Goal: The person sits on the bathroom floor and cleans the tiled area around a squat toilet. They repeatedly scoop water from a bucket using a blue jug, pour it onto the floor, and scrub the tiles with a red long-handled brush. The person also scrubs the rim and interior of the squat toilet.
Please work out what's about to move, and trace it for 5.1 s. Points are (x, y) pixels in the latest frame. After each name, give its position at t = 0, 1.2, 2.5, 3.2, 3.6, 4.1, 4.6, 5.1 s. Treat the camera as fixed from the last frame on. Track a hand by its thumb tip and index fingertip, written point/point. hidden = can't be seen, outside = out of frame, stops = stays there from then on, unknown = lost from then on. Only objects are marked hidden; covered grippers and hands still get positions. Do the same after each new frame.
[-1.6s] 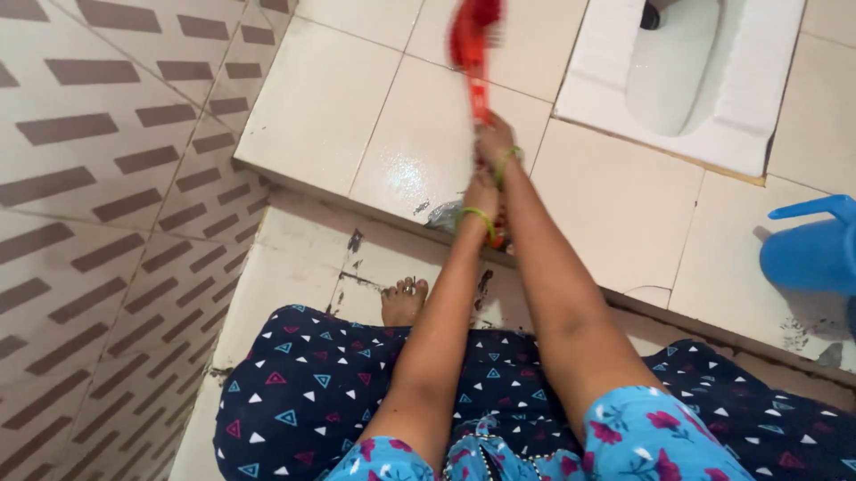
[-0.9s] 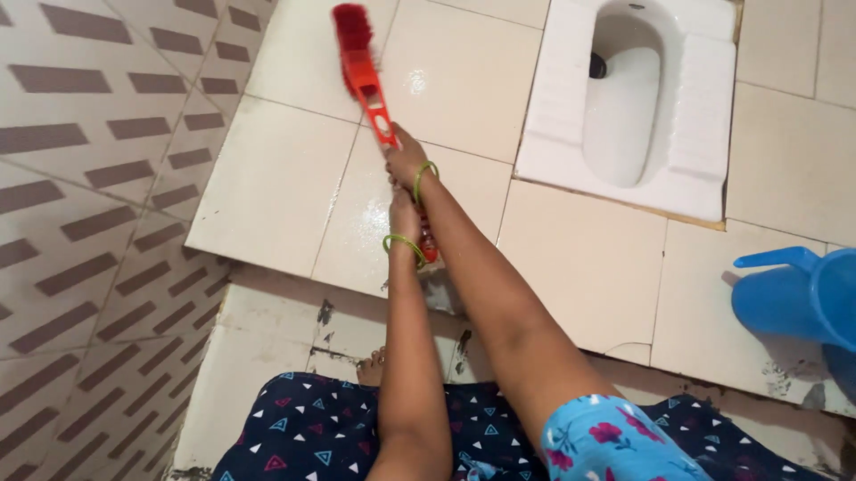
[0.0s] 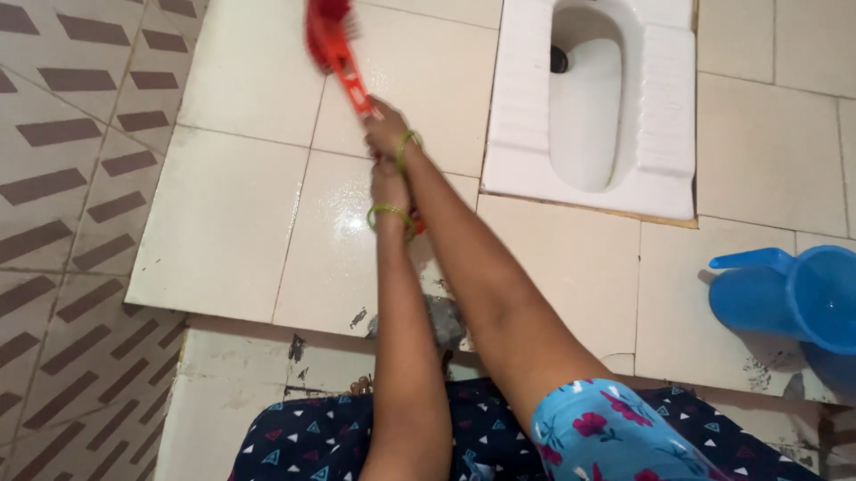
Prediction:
red long-handled brush: (356, 91) (415, 86) (532, 172) (383, 219) (397, 225) (418, 243) (414, 283) (414, 283)
blue plastic jug: (786, 297) (786, 297) (786, 297) (786, 297) (786, 297) (814, 356) (665, 319) (531, 345)
left hand: (387, 152)/(404, 157) (409, 132)/(422, 159) (502, 269)/(510, 302) (389, 306)/(415, 311) (413, 295)/(423, 300) (486, 350)/(452, 329) (588, 384)/(634, 352) (514, 395)/(516, 385)
right hand: (371, 115)/(374, 95) (416, 114)/(419, 94) (515, 227)/(533, 206) (378, 280)/(380, 273) (409, 282)/(421, 263) (742, 356)/(816, 353) (637, 364)/(637, 345) (549, 416)/(532, 401)

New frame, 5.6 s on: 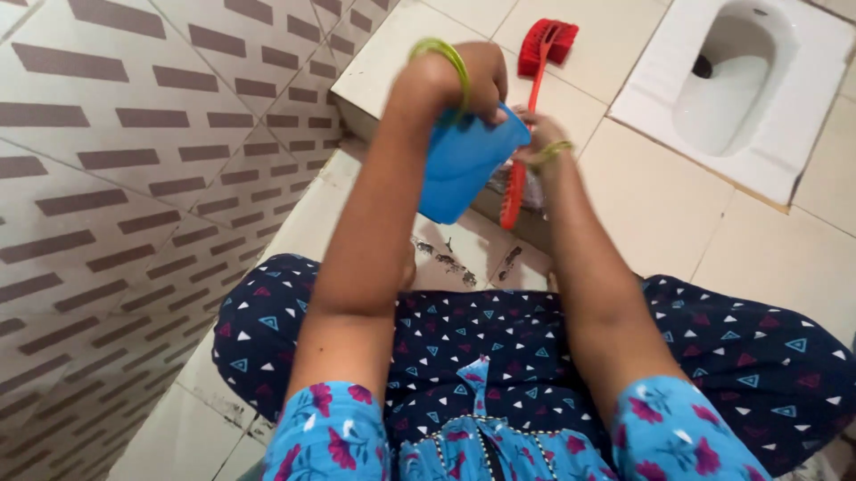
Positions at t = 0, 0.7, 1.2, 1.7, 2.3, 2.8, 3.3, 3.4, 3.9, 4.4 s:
red long-handled brush: (534, 96) (534, 96) (495, 127) (483, 107) (404, 156) (378, 166) (389, 124) (367, 144) (403, 77) (432, 41)
blue plastic jug: (465, 163) (380, 152) (373, 120) (356, 155) (333, 173) (280, 148) (288, 87) (285, 85) (294, 106) (304, 116)
left hand: (493, 123)/(492, 108) (426, 129)/(415, 120) (391, 135)/(384, 126) (368, 158)/(356, 144) (350, 160)/(339, 145) (301, 118)/(291, 101) (298, 84)/(291, 58) (293, 87)/(289, 57) (294, 101)/(292, 74) (317, 97)/(312, 72)
right hand: (521, 108)/(510, 104) (446, 117)/(443, 117) (470, 149)/(496, 135) (478, 118)/(475, 134) (418, 156)/(427, 156) (374, 174)/(382, 180) (379, 129)/(385, 133) (372, 154)/(378, 156) (395, 83)/(393, 98) (421, 48)/(420, 70)

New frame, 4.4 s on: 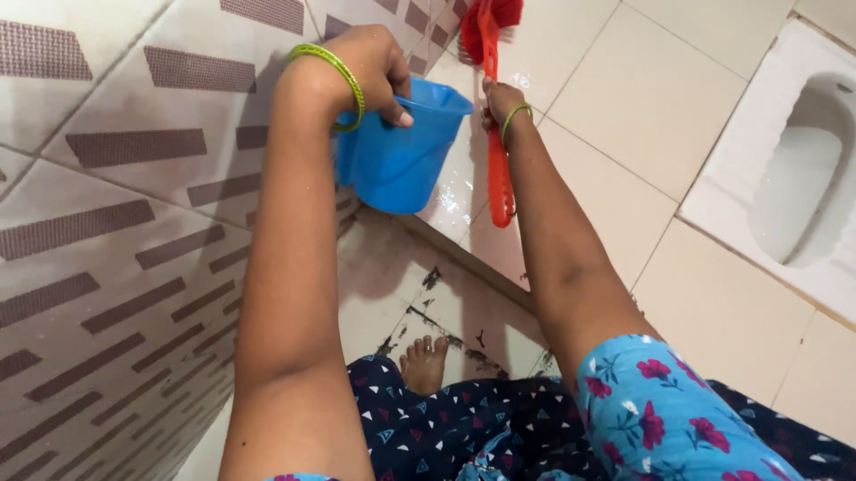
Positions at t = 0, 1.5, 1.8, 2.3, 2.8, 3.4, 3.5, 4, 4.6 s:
red long-handled brush: (491, 77) (461, 179) (522, 155) (510, 194) (566, 198) (643, 245) stops
blue plastic jug: (404, 147) (424, 126) (460, 140) (507, 125) (530, 146) (662, 226) (706, 252) outside outside
left hand: (399, 124)/(396, 97) (437, 87)/(427, 63) (457, 84)/(444, 79) (499, 83)/(495, 65) (527, 78)/(510, 86) (645, 195)/(642, 181) (676, 217)/(677, 207) outside outside
right hand: (481, 83)/(475, 104) (471, 198)/(479, 184) (512, 174)/(515, 171) (500, 184)/(508, 175) (569, 218)/(579, 204) (676, 256)/(702, 226) (706, 263)/(756, 230) outside outside

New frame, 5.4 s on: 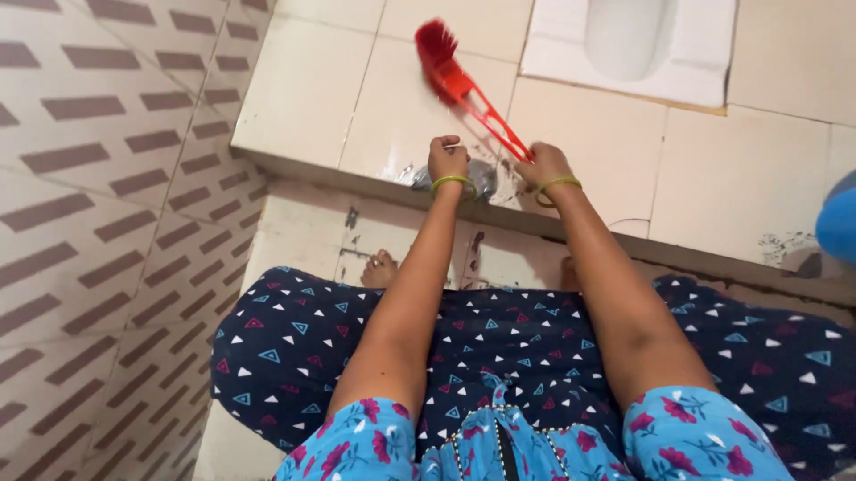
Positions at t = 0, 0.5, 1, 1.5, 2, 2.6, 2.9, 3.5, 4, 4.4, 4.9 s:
red long-handled brush: (492, 120) (406, 144) (484, 110) (489, 112) (411, 106) (484, 125) (425, 137) (419, 106) (539, 53) (366, 87) (464, 64)
left hand: (460, 146)/(454, 140) (407, 169)/(407, 173) (472, 153)/(490, 157) (498, 146)/(509, 158) (438, 147)/(460, 156) (464, 172)/(485, 183) (464, 178)/(486, 184) (456, 137)/(482, 148) (509, 108)/(522, 142) (397, 132)/(408, 128) (444, 130)/(458, 144)
right hand: (512, 163)/(524, 161) (438, 168)/(446, 172) (485, 137)/(489, 140) (494, 137)/(493, 124) (427, 139)/(425, 118) (474, 148)/(482, 133) (450, 163)/(447, 145) (445, 114)/(444, 102) (521, 76)/(532, 60) (381, 108)/(382, 89) (446, 87)/(462, 61)

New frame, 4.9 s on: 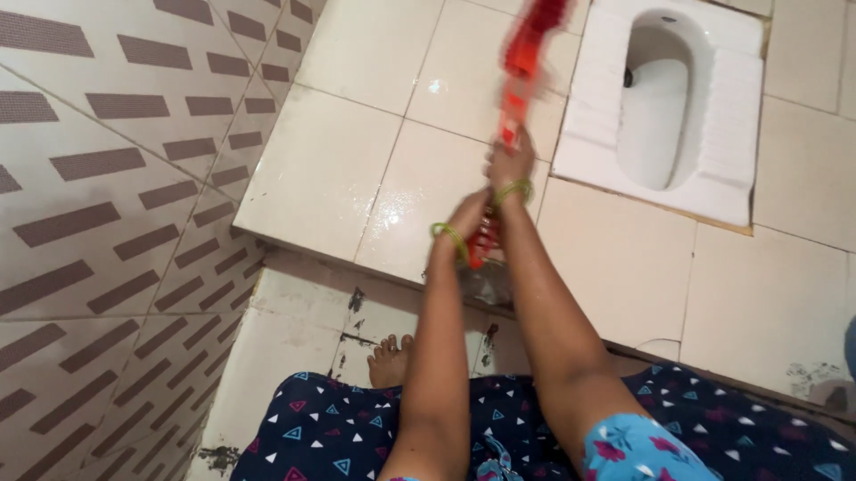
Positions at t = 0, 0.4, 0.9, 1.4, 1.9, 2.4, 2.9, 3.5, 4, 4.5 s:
red long-handled brush: (512, 118) (402, 122) (466, 130) (637, 132) (676, 146) (627, 100) (393, 85) (546, 16) (461, 35) (546, 6)
left hand: (483, 189)/(493, 204) (417, 188)/(435, 193) (485, 197)/(492, 206) (599, 200)/(606, 224) (633, 213)/(634, 235) (586, 174)/(587, 208) (415, 146)/(431, 167) (514, 95)/(522, 121) (463, 97)/(478, 124) (524, 78)/(533, 109)
right hand: (493, 144)/(514, 117) (413, 161)/(415, 132) (477, 161)/(484, 137) (615, 165)/(629, 146) (653, 176)/(670, 160) (600, 136)/(621, 119) (400, 118)/(406, 90) (524, 54)/(544, 20) (461, 67)/(465, 47) (533, 42)/(547, 15)

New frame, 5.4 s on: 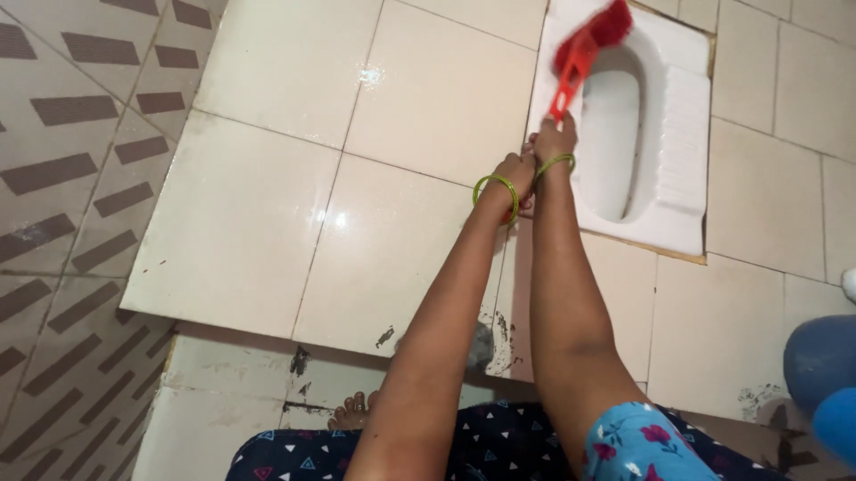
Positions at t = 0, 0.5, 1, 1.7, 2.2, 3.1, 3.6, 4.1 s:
red long-handled brush: (563, 96) (324, 30) (548, 34) (642, 205) (712, 310) outside outside outside
blue plastic jug: (837, 425) (837, 425) (837, 425) (837, 425) (837, 425) outside outside outside
left hand: (524, 150)/(517, 169) (345, 78)/(374, 97) (521, 66)/(531, 97) (591, 265)/(581, 278) (632, 373)/(620, 385) outside outside outside
right hand: (546, 115)/(556, 104) (332, 44)/(333, 17) (537, 35)/(548, 17) (616, 228)/(635, 208) (668, 324)/(694, 311) outside outside outside

